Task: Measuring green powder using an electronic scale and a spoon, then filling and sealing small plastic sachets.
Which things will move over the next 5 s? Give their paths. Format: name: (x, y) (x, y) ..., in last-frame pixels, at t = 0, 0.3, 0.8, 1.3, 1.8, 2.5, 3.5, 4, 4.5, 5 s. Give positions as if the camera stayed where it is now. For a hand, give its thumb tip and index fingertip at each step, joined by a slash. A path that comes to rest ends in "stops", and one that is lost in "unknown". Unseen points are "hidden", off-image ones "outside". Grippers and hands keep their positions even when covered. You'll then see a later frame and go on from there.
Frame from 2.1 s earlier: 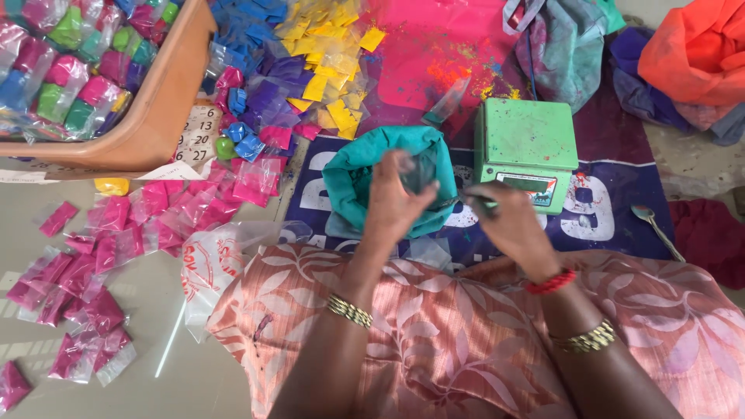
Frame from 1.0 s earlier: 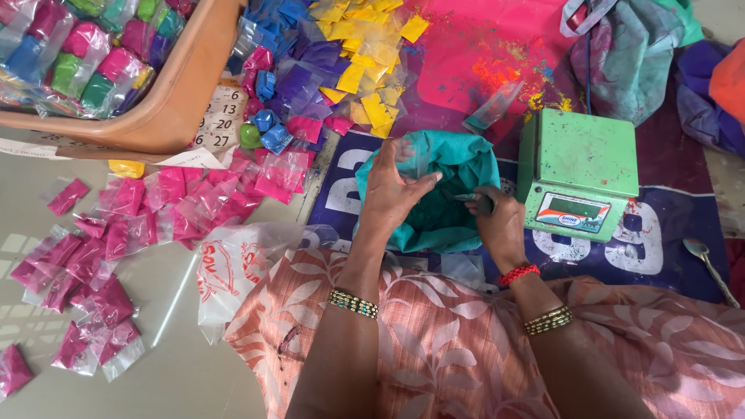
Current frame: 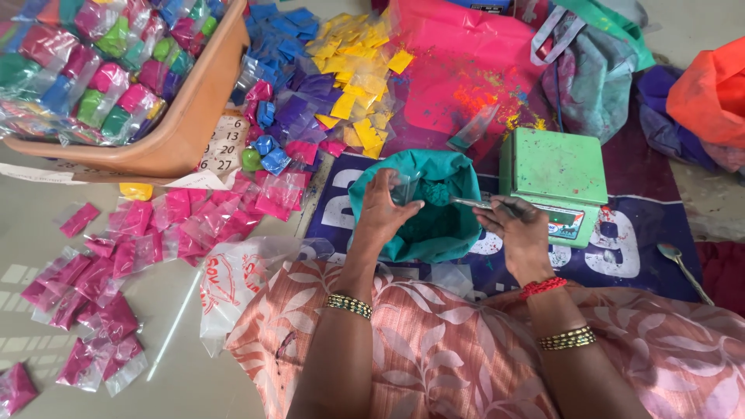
metal spoon: (468, 203) (490, 183) (485, 186) (485, 188) (504, 171) hidden hidden hidden hidden hidden
clear sachet with green powder: (404, 187) (423, 197) (436, 201) (438, 200) (424, 196) (448, 196) (584, 168) (567, 157) stops
empty clear plastic sachet: hidden hidden hidden hidden hidden hidden hidden hidden (459, 267) (480, 230)
left hand: (422, 206)/(396, 172) (433, 217)/(413, 181) (444, 225)/(426, 184) (446, 225)/(428, 185) (442, 211)/(423, 183) (447, 215)/(434, 179) (434, 231)/(424, 193) (435, 224)/(426, 193) (440, 220)/(431, 195) (464, 232)/(468, 232)
right hand: (497, 204)/(492, 201) (524, 185)/(520, 183) (518, 181)/(511, 178) (510, 180)/(503, 176) (526, 182)/(520, 171) (435, 198)/(438, 191) (592, 172)/(590, 169) (512, 241)/(504, 229) (473, 265)/(469, 262) (509, 235)/(514, 225)

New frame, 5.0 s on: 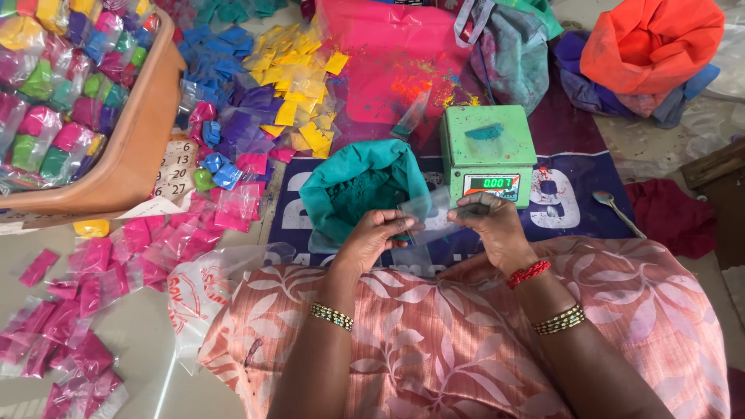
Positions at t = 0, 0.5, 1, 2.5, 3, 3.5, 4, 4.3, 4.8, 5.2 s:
empty clear plastic sachet: (427, 216) (441, 211) (436, 208) (432, 217) (417, 205) (424, 213) (422, 216) (407, 212) (417, 207) (423, 217)
left hand: (411, 221)/(416, 220) (406, 230)/(406, 234) (406, 237)/(397, 237) (417, 224)/(418, 221) (407, 214)/(405, 222) (427, 221)/(407, 199) (412, 215)/(414, 216) (404, 210)/(405, 214) (412, 214)/(413, 222) (418, 222)/(414, 231)
right hand: (456, 216)/(459, 205) (468, 208)/(472, 205) (467, 201)/(465, 197) (447, 222)/(447, 212) (438, 220)/(435, 209) (440, 222)/(445, 210) (438, 224)/(440, 212) (435, 223)/(430, 214) (439, 220)/(440, 210) (447, 218)/(442, 206)

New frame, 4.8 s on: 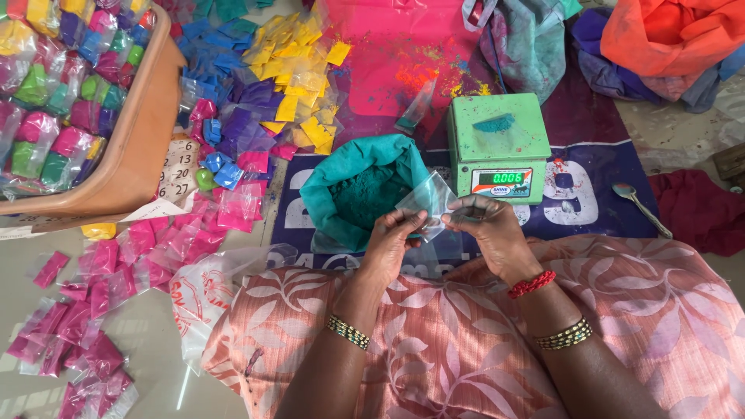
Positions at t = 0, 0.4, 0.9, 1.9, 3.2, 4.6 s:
empty clear plastic sachet: (427, 205) (434, 215) (441, 217) (439, 220) (439, 203) (442, 214)
right hand: (451, 218)/(452, 207) (459, 217)/(454, 203) (456, 222)/(460, 212) (442, 235)/(445, 232) (437, 230)/(436, 212) (468, 206)/(468, 196)

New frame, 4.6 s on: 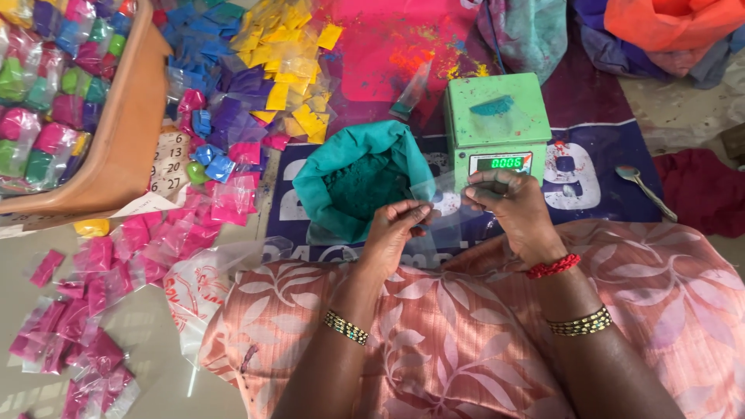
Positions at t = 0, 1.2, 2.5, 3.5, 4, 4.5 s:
left hand: (426, 209)/(431, 207) (425, 205)/(420, 207) (431, 210)/(433, 214) (429, 212)/(430, 205) (439, 217)/(436, 208) (429, 208)/(431, 203)
right hand: (471, 191)/(471, 181) (462, 197)/(464, 179) (466, 200)/(464, 191) (462, 207)/(458, 196) (462, 208)/(467, 200) (467, 198)/(467, 188)

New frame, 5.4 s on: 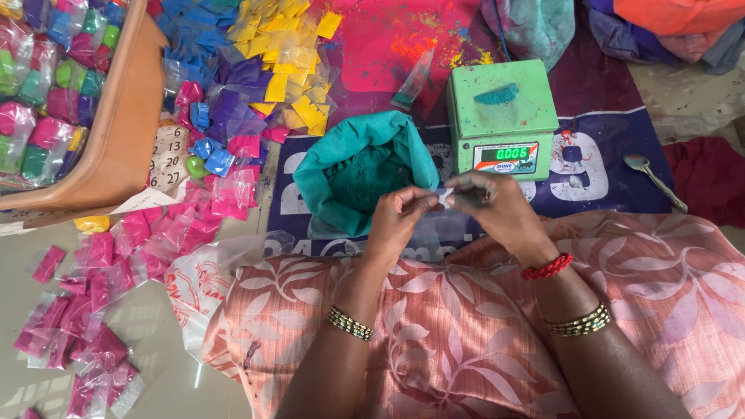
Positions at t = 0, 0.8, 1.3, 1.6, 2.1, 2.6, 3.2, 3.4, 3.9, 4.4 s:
empty clear plastic sachet: (445, 199) (445, 198) (442, 203) (440, 205) (440, 203) (442, 204) (432, 217) (442, 210) (434, 233) hidden
left hand: (435, 200)/(437, 194) (433, 202)/(434, 204) (432, 206)/(428, 205) (438, 210)/(426, 208) (437, 208)/(421, 208) (445, 213)/(425, 211) (420, 208)/(424, 189) (426, 216)/(435, 199) (421, 228)/(428, 220) (424, 239)/(431, 234)
right hand: (451, 203)/(446, 192) (453, 199)/(452, 188) (452, 203)/(451, 194) (447, 207)/(449, 186) (449, 209)/(452, 193) (457, 212)/(454, 206) (463, 225)/(449, 219) (455, 251)/(443, 222) (454, 258)/(439, 246) (427, 190)/(424, 182)

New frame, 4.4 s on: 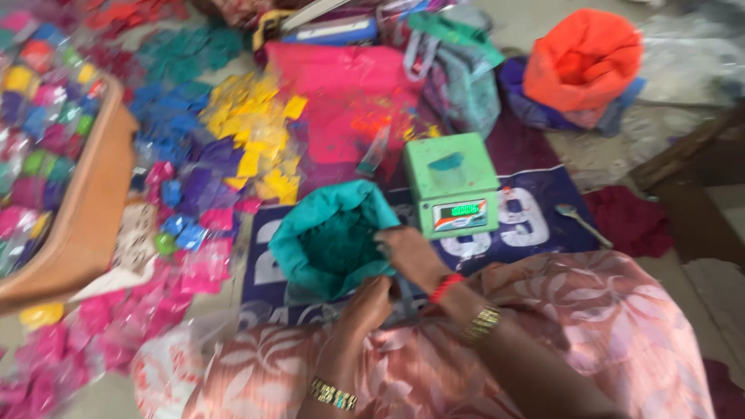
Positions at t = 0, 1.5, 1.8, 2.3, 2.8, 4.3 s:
metal spoon: hidden (377, 233) (380, 236) (370, 240) (372, 240) (494, 199)
left hand: (386, 295)/(392, 289) (403, 308)/(417, 307) (403, 307)/(416, 307) (403, 308)/(411, 304) (404, 308)/(413, 304) (394, 309)/(408, 309)
right hand: (384, 248)/(381, 241) (392, 231)/(387, 230) (391, 236)/(386, 232) (382, 241)/(376, 232) (381, 238)/(376, 233) (513, 213)/(510, 208)

